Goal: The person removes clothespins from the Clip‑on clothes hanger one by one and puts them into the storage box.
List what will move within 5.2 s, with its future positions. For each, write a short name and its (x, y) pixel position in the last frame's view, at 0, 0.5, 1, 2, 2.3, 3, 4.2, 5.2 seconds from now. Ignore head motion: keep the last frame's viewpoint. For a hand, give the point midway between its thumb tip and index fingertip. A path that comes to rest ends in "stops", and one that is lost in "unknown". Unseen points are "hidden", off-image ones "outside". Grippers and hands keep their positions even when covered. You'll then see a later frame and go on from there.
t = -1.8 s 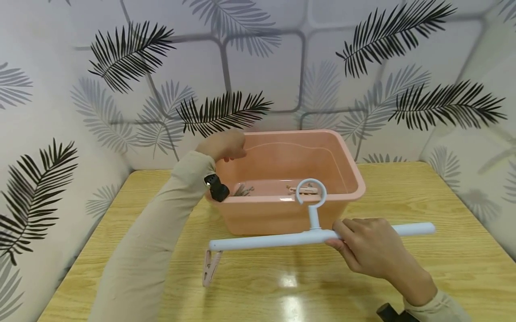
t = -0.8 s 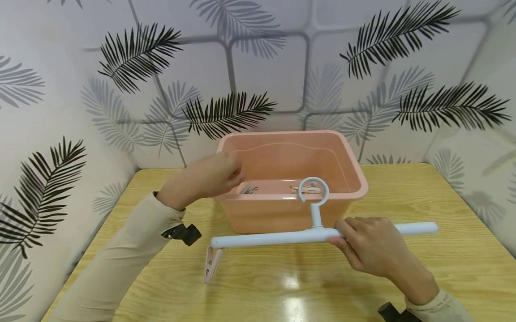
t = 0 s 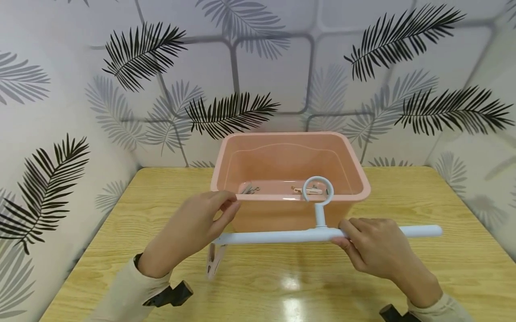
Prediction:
pale blue clip-on clothes hanger: (322, 233) (323, 233) (323, 233) (320, 233) (321, 235) (326, 232) (332, 235) (331, 241)
pale pink clothespin: (214, 259) (214, 259) (218, 260) (207, 260) (204, 260) (196, 252) (219, 171) (243, 151)
left hand: (242, 203) (231, 221) (231, 238) (223, 249) (222, 251) (209, 243) (226, 177) (247, 156)
right hand: (336, 233) (337, 232) (338, 232) (335, 233) (337, 233) (340, 232) (347, 236) (347, 241)

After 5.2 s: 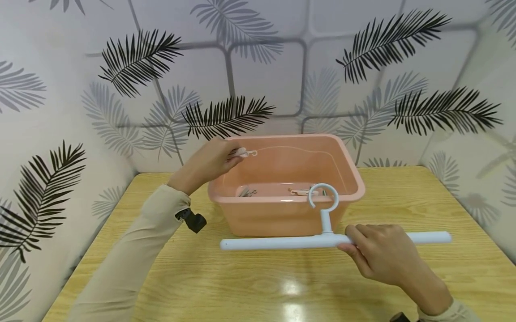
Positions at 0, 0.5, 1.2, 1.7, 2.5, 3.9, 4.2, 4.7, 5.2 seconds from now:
pale blue clip-on clothes hanger: (327, 240) (327, 241) (327, 242) (324, 242) (308, 260) (291, 282) stops
left hand: (244, 159) (245, 156) (247, 157) (245, 162) (263, 258) (250, 283) (252, 281) stops
right hand: (343, 239) (343, 241) (343, 241) (340, 242) (326, 259) (306, 276) (306, 274) stops

